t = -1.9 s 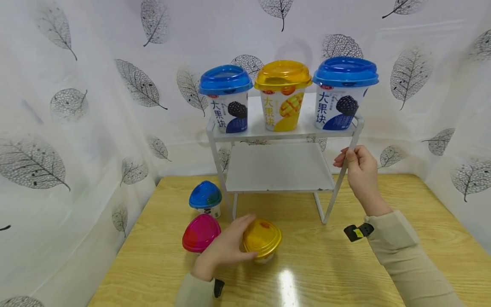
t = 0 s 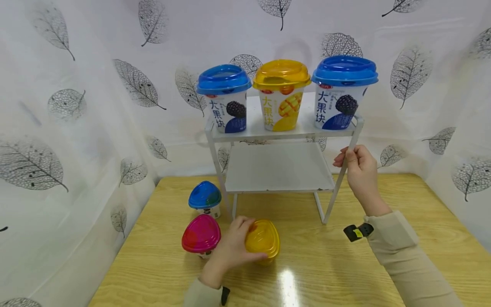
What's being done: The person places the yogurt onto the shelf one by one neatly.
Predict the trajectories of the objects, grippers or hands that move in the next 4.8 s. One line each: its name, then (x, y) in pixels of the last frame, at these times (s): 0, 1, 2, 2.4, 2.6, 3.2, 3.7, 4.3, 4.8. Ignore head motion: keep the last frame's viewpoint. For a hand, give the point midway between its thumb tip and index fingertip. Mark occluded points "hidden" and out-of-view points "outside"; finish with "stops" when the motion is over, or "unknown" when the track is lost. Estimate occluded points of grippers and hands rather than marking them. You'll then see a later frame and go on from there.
yellow-lidded mango yogurt cup: (262, 241) (262, 241) (263, 241) (263, 241) (264, 240) (269, 228) (279, 212) (283, 178) (286, 171)
left hand: (262, 237) (256, 240) (262, 246) (263, 247) (264, 246) (268, 235) (278, 219) (283, 184) (281, 180)

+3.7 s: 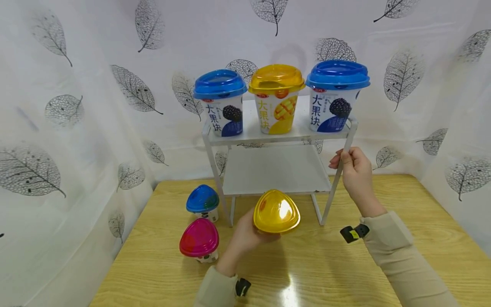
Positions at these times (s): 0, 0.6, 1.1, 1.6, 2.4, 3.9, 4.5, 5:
yellow-lidded mango yogurt cup: (276, 214) (279, 180) (282, 173) (284, 172) (285, 171) (317, 165) stops
left hand: (275, 221) (280, 186) (278, 183) (279, 179) (279, 178) (309, 169) (308, 170) (282, 194)
right hand: (340, 153) (340, 153) (341, 153) (340, 153) (347, 144) stops

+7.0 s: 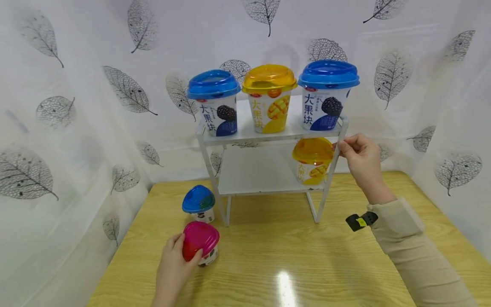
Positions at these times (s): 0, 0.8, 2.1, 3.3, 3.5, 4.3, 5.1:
pink-lidded strawberry yogurt cup: (201, 244) (201, 244) (201, 242) (202, 242) (203, 242) (210, 240) (245, 214)
left hand: (192, 243) (194, 237) (196, 238) (196, 247) (197, 247) (210, 241) (244, 216)

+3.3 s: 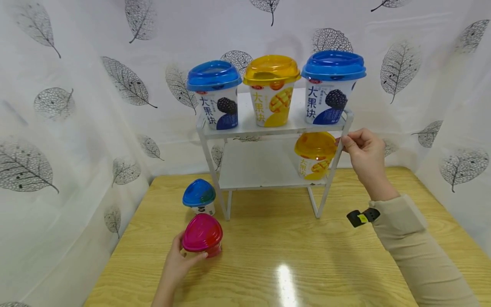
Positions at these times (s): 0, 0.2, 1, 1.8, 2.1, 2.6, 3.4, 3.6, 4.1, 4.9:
pink-lidded strawberry yogurt cup: (203, 236) (203, 236) (211, 235) (246, 209) (252, 189) (257, 175) (268, 162) (270, 161) (272, 159) (273, 158)
left hand: (196, 241) (198, 241) (210, 235) (245, 211) (252, 192) (255, 176) (264, 165) (266, 162) (268, 160) (270, 159)

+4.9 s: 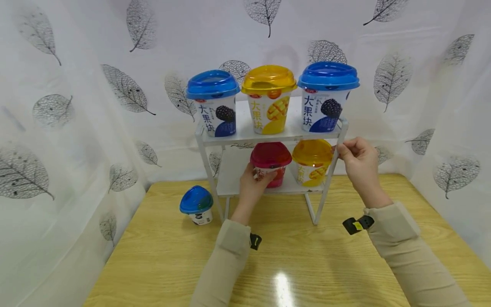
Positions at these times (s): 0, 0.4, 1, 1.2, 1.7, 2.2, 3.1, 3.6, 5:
blue-lidded blackberry yogurt cup: (197, 206) (197, 206) (197, 206) (197, 206) (198, 205) (200, 205) (200, 209) (200, 210) (190, 220)
left hand: (268, 165) (262, 172) (247, 203) (235, 212) (200, 205) (201, 194) (199, 206) (199, 198) (190, 205)

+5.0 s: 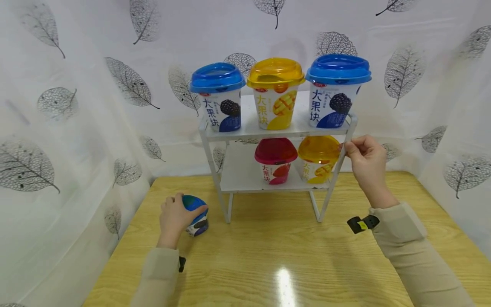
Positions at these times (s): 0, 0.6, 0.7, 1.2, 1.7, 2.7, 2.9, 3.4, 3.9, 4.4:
blue-lidded blackberry yogurt cup: (194, 216) (192, 216) (191, 216) (191, 216) (192, 217) (220, 217) (226, 208) (233, 185) (236, 173) (237, 170)
left hand: (194, 200) (181, 212) (182, 215) (186, 219) (190, 220) (216, 222) (222, 213) (230, 191) (234, 185) (234, 184)

